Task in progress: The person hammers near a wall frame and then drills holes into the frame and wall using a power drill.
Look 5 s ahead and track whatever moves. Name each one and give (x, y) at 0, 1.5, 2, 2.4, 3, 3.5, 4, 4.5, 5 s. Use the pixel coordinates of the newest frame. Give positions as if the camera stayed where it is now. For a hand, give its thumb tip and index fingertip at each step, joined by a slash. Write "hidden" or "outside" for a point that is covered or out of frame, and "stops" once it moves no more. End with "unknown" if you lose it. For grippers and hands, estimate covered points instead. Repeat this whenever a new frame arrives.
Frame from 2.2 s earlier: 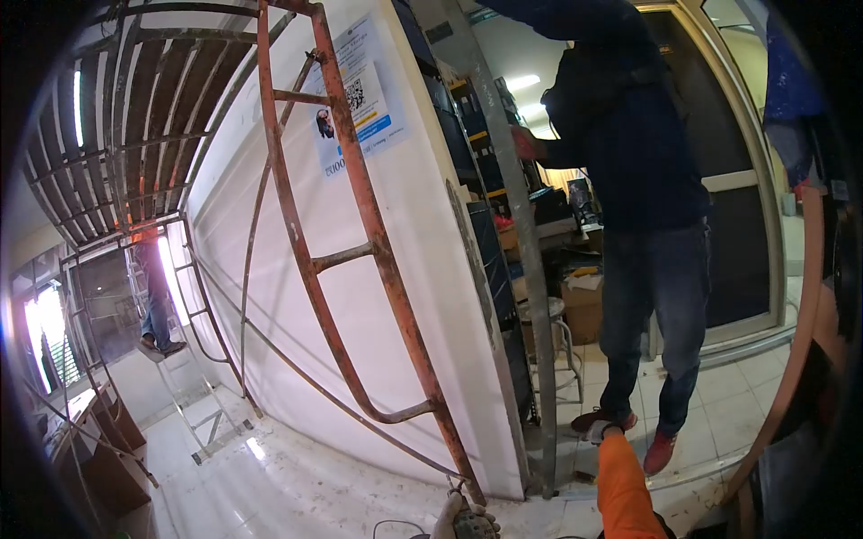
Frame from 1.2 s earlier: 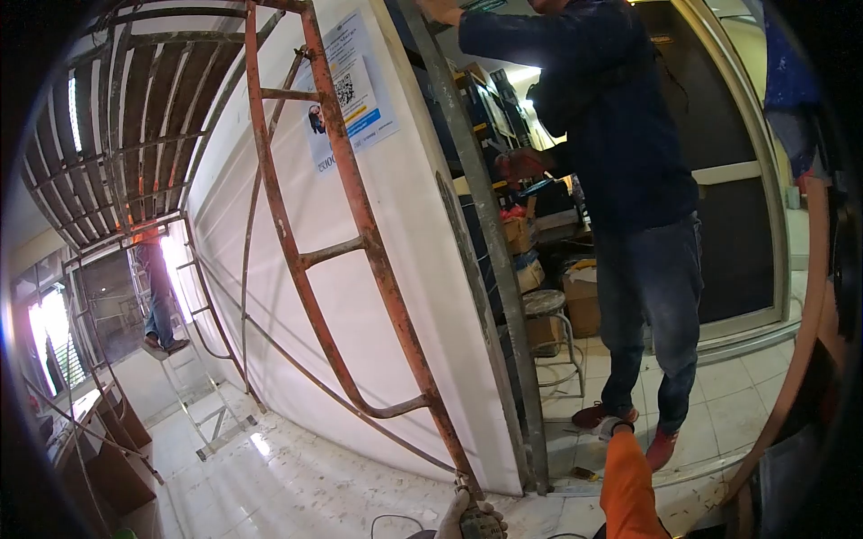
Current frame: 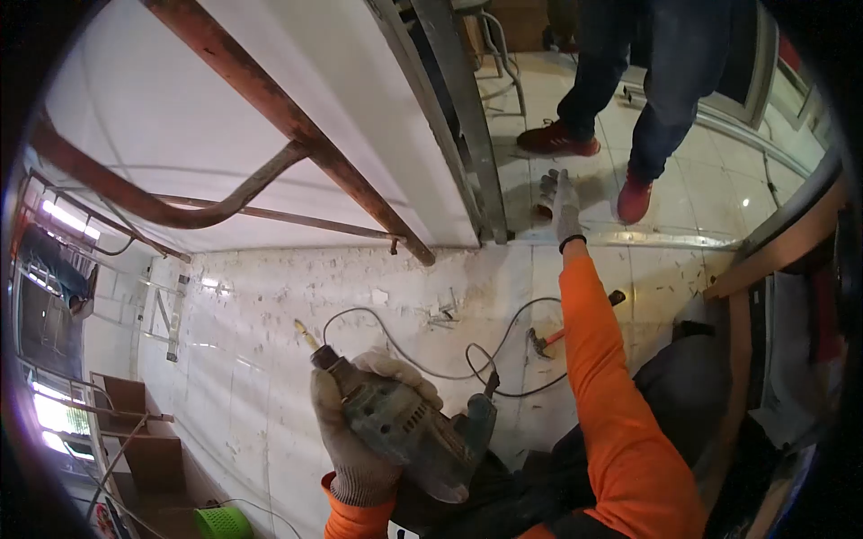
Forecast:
teal corded power drill: (409, 434) (393, 397) (388, 401) (385, 403) (391, 404) (392, 409) (400, 408) (415, 394) (426, 388)
claw hammer with orange and black handle: (557, 334) (527, 246) (512, 243) (501, 259) (510, 262) (533, 264) (545, 259) (536, 247) (555, 247)
left hand: (303, 377)/(386, 372) (310, 348)/(378, 345) (301, 353)/(370, 347) (292, 353)/(369, 347) (293, 354)/(373, 349) (299, 358)/(369, 346) (328, 350)/(402, 361) (367, 343)/(437, 357) (390, 340)/(456, 354)
right hand: (564, 169)/(549, 170) (532, 256)/(531, 262) (524, 253)/(512, 253) (509, 259)/(496, 262) (517, 262)/(502, 264) (535, 263)/(522, 264) (542, 254)/(533, 263) (534, 238)/(526, 255) (548, 249)/(552, 245)

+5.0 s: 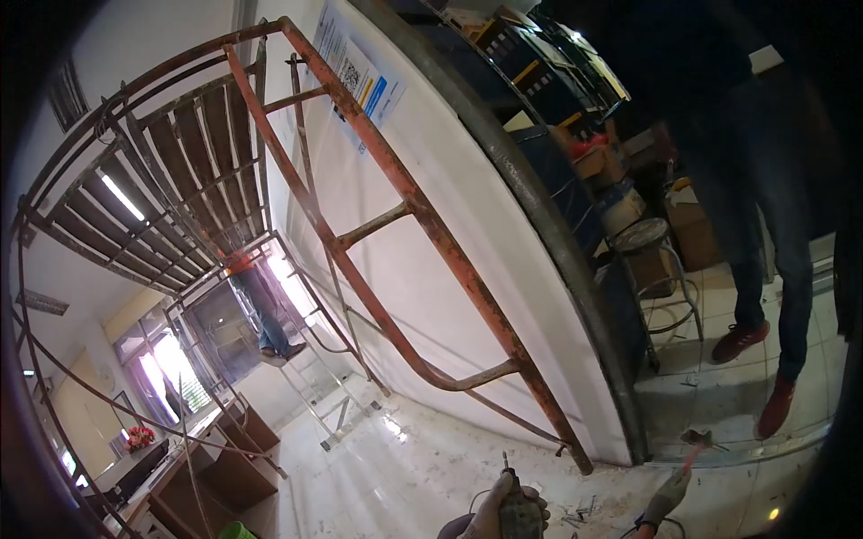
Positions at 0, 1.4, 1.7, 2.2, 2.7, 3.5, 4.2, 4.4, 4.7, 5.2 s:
teal corded power drill: (520, 516) (497, 521) (506, 519) (579, 500) (616, 468) (656, 474) (620, 494) (613, 502) (614, 500) (612, 507)
claw hammer with orange and black handle: (685, 466) (729, 526) stops
left hand: (516, 482)/(549, 505) (481, 459)/(515, 472) (497, 473)/(515, 480) (571, 429)/(598, 455) (611, 399)/(632, 424) (677, 433)/(677, 455) (642, 462)/(644, 481) (638, 469)/(642, 485) (639, 469)/(642, 483) (643, 475)/(642, 489)
right hand: (682, 469)/(689, 466) (762, 429)/(766, 417) unknown

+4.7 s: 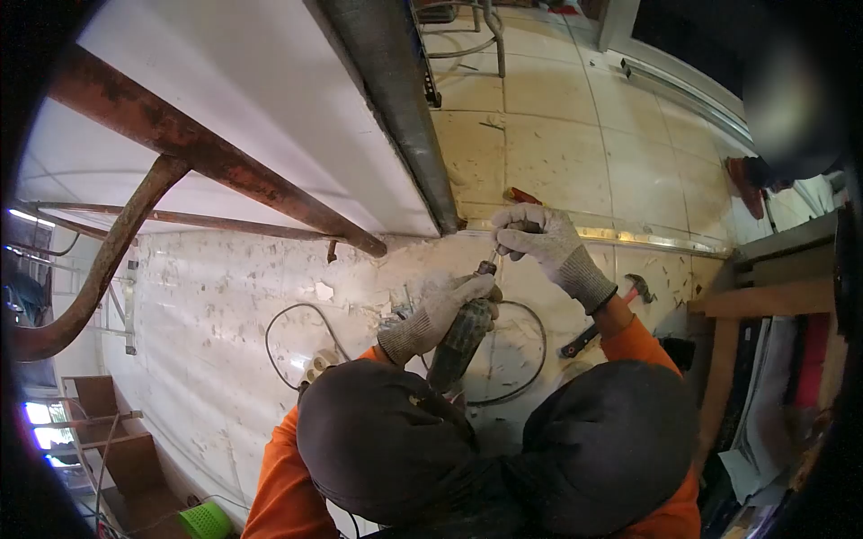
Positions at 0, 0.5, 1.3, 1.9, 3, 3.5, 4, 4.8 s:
teal corded power drill: (462, 334) (464, 343) (469, 290) (641, 203) (523, 199) (518, 202) stops
small black screw: (499, 243) (509, 245) (511, 122) (509, 93) (449, 216) hidden hidden hidden
left hand: (486, 281)/(495, 299) (494, 288)/(497, 305) (501, 198)/(497, 244) (547, 106)/(578, 132) (475, 195)/(500, 188) (472, 198)/(498, 191) (470, 195)/(495, 189) (473, 199)/(492, 196)
right hand: (504, 234)/(499, 230) (508, 245)/(505, 237) (544, 315)/(527, 269) (645, 291)/(657, 217) (522, 203)/(530, 200) (512, 208)/(526, 204) (509, 207)/(523, 201) (511, 223)/(520, 202)

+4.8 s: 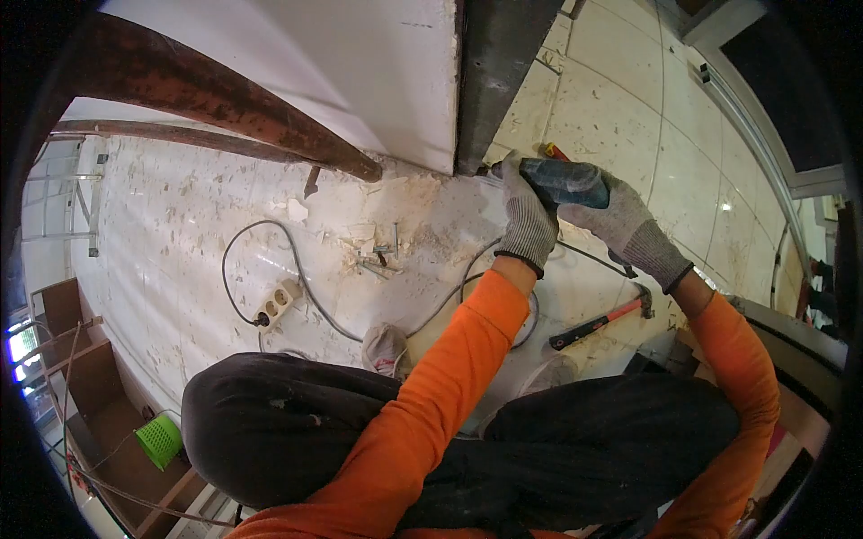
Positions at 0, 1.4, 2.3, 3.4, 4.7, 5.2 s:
teal corded power drill: (564, 182) (557, 190) (554, 197) (556, 189) (545, 177) (542, 181)
left hand: (513, 151)/(535, 154) (494, 172)/(506, 174) (491, 165)/(512, 162) (503, 154)/(529, 155) (493, 152)/(520, 151) (485, 159)/(513, 151)
right hand: (563, 210)/(574, 180) (565, 221)/(576, 190) (563, 231)/(569, 182) (560, 223)/(564, 167) (561, 212)/(557, 160) (556, 217)/(553, 163)

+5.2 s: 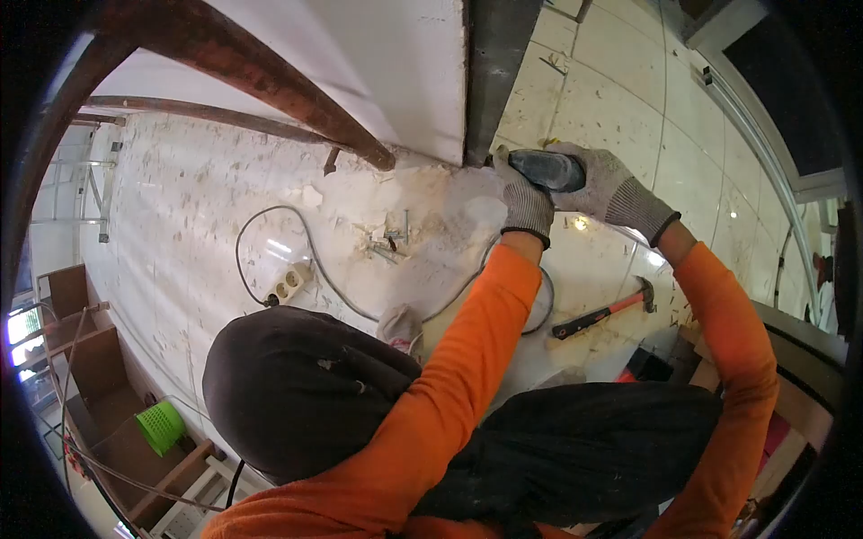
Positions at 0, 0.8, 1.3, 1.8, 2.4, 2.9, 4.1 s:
teal corded power drill: (545, 170) (545, 169) (591, 155) (620, 180) (595, 268) (545, 235) (554, 252)
left hand: (492, 149)/(518, 143) (497, 165)/(511, 158) (492, 166)/(494, 173) (485, 159)/(494, 167) (591, 192)/(609, 228) (531, 164)/(555, 195) (539, 176)/(555, 205)
right hand: (557, 200)/(554, 152) (558, 203)/(555, 156) (596, 178)/(603, 164) (624, 201)/(627, 194) (635, 341)/(646, 320) (647, 374)/(656, 369) (644, 373)/(655, 374)

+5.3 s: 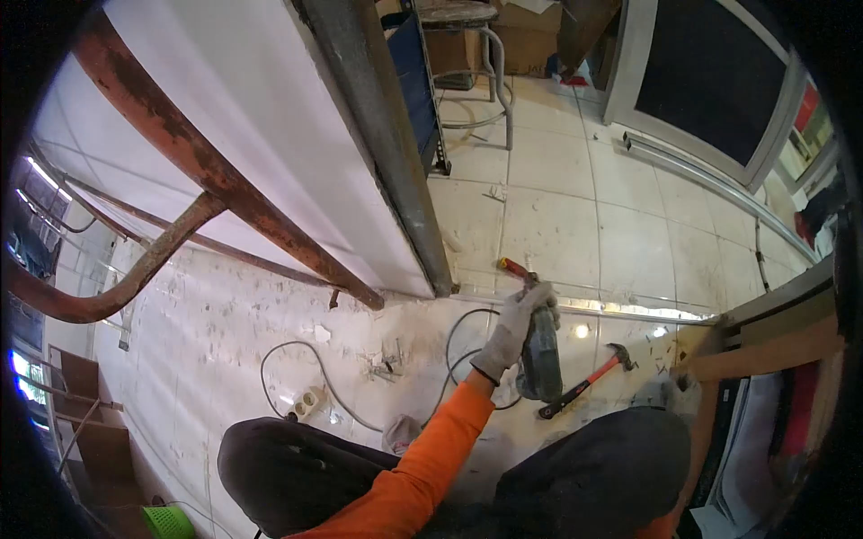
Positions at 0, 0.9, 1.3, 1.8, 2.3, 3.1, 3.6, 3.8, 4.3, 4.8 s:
teal corded power drill: (539, 350) (563, 371) (558, 372) (556, 375) (560, 370) (582, 309) (649, 30) outside hidden hidden
small black screw: hidden (608, 290) (606, 292) (605, 297) (605, 290) (604, 183) outside outside hidden hidden
left hand: (544, 284)/(552, 303) (605, 340)/(587, 348) (600, 343)/(582, 351) (601, 348)/(580, 354) (600, 345)/(587, 347) (630, 261)/(613, 271) (680, 8)/(666, 20) unknown
right hand: (672, 377)/(671, 384) (615, 285)/(608, 288) (611, 288)/(601, 294) (609, 294)/(602, 299) (608, 311)/(599, 308) (657, 350)/(654, 344) (674, 148)/(651, 152) (742, 202)/(674, 93) unknown

